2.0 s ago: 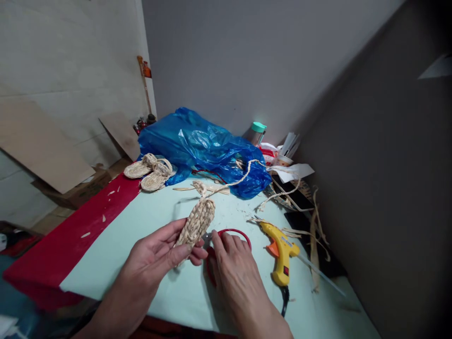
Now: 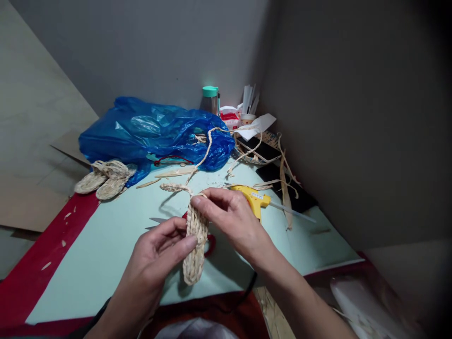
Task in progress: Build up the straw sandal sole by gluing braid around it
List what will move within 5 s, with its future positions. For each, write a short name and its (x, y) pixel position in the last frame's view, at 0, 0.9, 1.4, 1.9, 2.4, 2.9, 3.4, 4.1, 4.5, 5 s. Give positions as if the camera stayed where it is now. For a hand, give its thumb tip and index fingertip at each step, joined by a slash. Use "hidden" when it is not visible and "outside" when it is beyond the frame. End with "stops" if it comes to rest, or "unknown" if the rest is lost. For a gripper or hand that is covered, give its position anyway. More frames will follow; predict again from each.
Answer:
woven straw sandal sole: (196, 240) (133, 250) (115, 285) (154, 226) (180, 207) (176, 204) (168, 208) (172, 218) (176, 220) (176, 230)
braided straw cord: (196, 169) (196, 169) (187, 172) (198, 171) (208, 170) (228, 165) (230, 168) (230, 173) (229, 167) (181, 198)
left hand: (201, 231)/(200, 226) (133, 241)/(135, 221) (136, 244)/(152, 254) (165, 215)/(175, 224) (184, 197)/(193, 206) (179, 196)/(188, 190) (173, 194)/(178, 189) (173, 194)/(176, 192) (177, 199)/(181, 191) (180, 203)/(180, 200)
right hand: (193, 197)/(201, 220) (202, 212)/(195, 209) (154, 221)/(146, 231) (185, 189)/(177, 201) (198, 180)/(191, 185) (190, 180)/(198, 195) (185, 195)/(198, 212) (186, 200)/(190, 213) (190, 186)/(188, 190) (166, 173)/(168, 176)

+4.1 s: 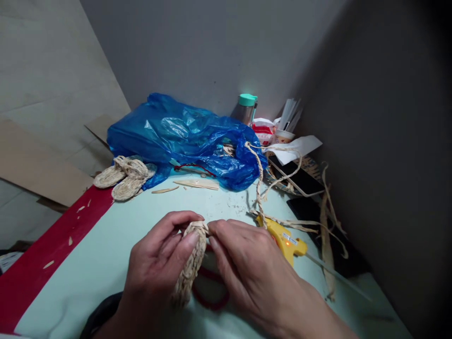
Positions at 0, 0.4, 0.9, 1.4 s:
woven straw sandal sole: (191, 262) (195, 264) (194, 281) hidden
braided straw cord: (258, 200) (259, 193) (198, 218) (211, 205)
left hand: (197, 227)/(199, 222) (199, 234)/(205, 222) (203, 242)/(202, 234) unknown
right hand: (212, 243)/(213, 259) (222, 229)/(216, 228) (197, 207)/(196, 205) (279, 257)/(294, 250)

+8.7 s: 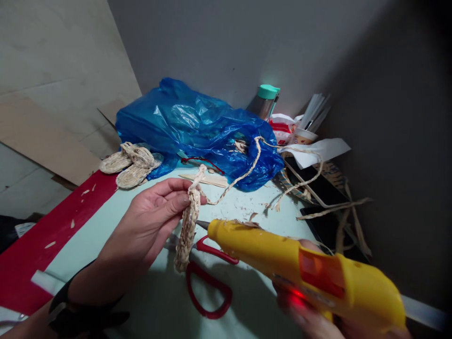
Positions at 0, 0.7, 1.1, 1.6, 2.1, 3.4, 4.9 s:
woven straw sandal sole: (188, 229) (185, 243) (191, 267) (198, 261) (198, 248) (198, 241) (224, 247)
braided straw cord: (225, 193) (225, 193) (225, 193) (226, 200) (258, 205) (276, 214) (280, 202)
yellow hot glue gun: (311, 273) (312, 245) (314, 262) (318, 266) stops
left hand: (194, 190)/(195, 185) (198, 201)/(193, 193) (215, 229)/(215, 219) (221, 238)/(226, 234) (216, 224)/(221, 217) (213, 215)/(211, 209) (167, 179)/(165, 176)
right hand: (264, 294)/(253, 276) (308, 248)/(283, 251) (326, 279)/(339, 314) (245, 222)/(238, 230) (257, 236)/(248, 239) (223, 254)/(215, 259) (233, 237)/(223, 216)

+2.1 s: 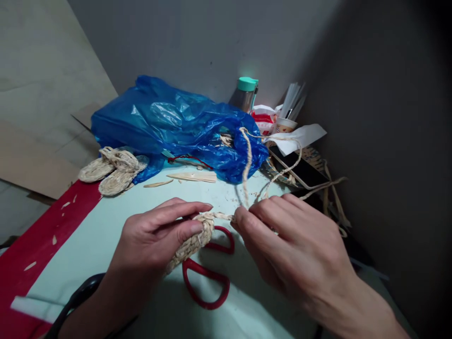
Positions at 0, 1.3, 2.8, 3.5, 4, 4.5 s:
woven straw sandal sole: (189, 243) (190, 236) (215, 238) (225, 253) (231, 270) (228, 275)
braided straw cord: (244, 193) (263, 200) (265, 188) (265, 188) (267, 195) (265, 196)
left hand: (206, 217)/(210, 210) (203, 209)/(200, 204) (151, 179)/(148, 176) (223, 233)/(230, 220) (222, 232)/(223, 224) (218, 227)/(220, 226)
right hand: (245, 222)/(238, 226) (216, 245)/(209, 251) (223, 227)/(213, 209) (234, 249)/(214, 238) (242, 247)/(228, 252) (236, 245)/(225, 243)

